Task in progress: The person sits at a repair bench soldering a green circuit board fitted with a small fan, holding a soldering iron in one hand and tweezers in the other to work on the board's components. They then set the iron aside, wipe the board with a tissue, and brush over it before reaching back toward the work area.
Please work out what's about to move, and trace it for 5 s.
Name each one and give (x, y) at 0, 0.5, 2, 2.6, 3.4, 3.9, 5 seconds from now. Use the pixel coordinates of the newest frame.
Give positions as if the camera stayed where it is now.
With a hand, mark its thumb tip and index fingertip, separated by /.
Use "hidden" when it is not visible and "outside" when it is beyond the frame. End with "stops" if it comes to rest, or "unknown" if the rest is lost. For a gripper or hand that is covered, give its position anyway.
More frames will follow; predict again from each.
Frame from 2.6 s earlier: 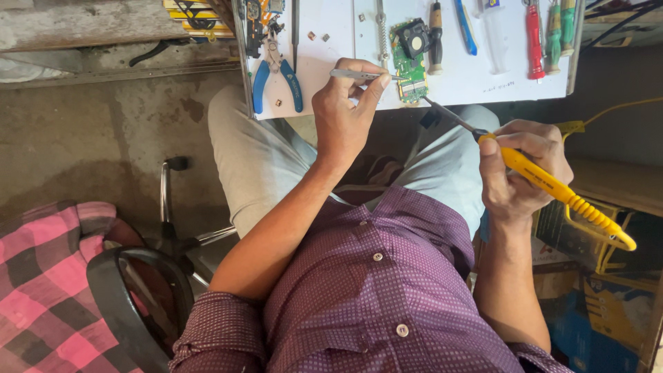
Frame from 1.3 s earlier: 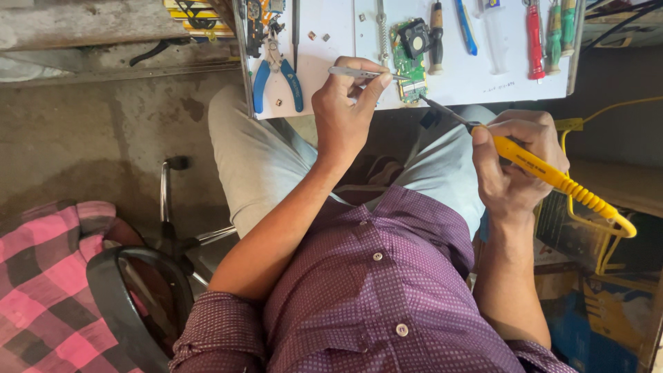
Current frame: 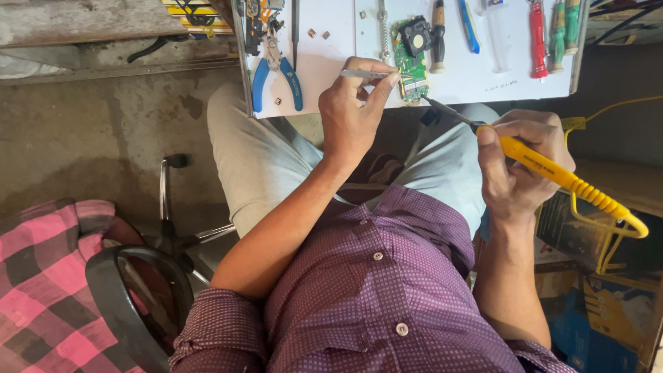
yellow soldering iron: (532, 160) (552, 136) (562, 144) (561, 141) (564, 140) (567, 142) (573, 149)
right hand: (482, 127)/(502, 134) (499, 112)/(519, 118) (509, 111)/(528, 120) (507, 108)/(526, 120) (509, 106)/(528, 118) (514, 107)/(531, 120) (521, 112)/(540, 122)

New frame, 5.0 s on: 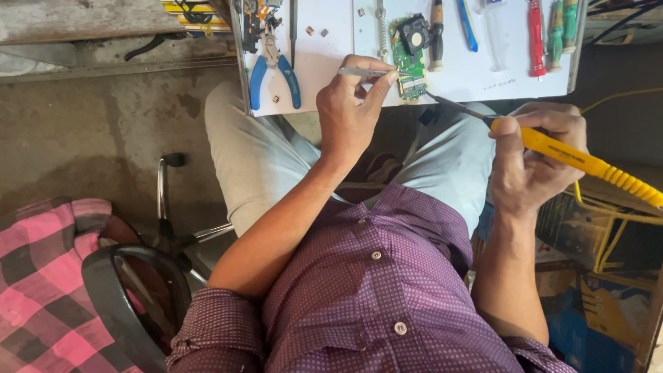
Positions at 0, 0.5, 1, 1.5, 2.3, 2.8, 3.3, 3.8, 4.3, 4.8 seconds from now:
yellow soldering iron: (553, 148) (549, 147) (547, 148) (547, 146) (549, 147) (545, 151) (542, 150) (543, 149) (551, 155) (536, 167)
right hand: (504, 112)/(522, 122) (501, 113)/(519, 125) (500, 113)/(516, 124) (499, 114)/(519, 120) (502, 114)/(522, 121) (498, 118)/(517, 127) (495, 114)/(515, 124) (498, 117)/(518, 123) (505, 123)/(526, 129) (490, 134)/(513, 140)

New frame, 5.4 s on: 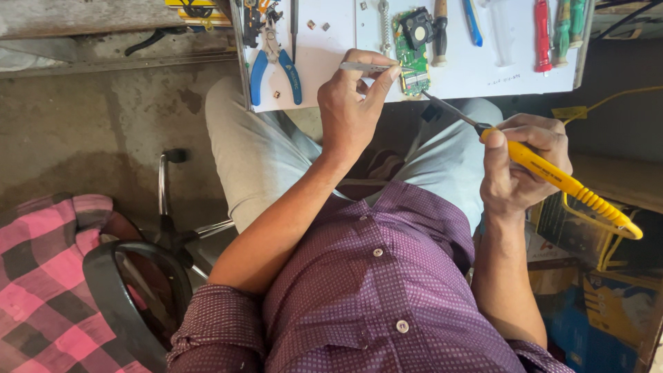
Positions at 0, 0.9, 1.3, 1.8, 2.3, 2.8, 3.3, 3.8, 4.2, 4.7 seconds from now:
yellow soldering iron: (535, 164) (536, 162) (538, 158) (537, 156) (545, 142) (555, 147) (548, 144) (547, 144) (542, 156) (540, 154)
right hand: (488, 129)/(509, 135) (490, 130)/(513, 134) (493, 124)/(517, 128) (491, 123)/(513, 127) (495, 110)/(512, 122) (501, 112)/(523, 120) (501, 113)/(522, 119) (500, 111)/(520, 119) (497, 119)/(519, 127) (494, 121)/(513, 129)

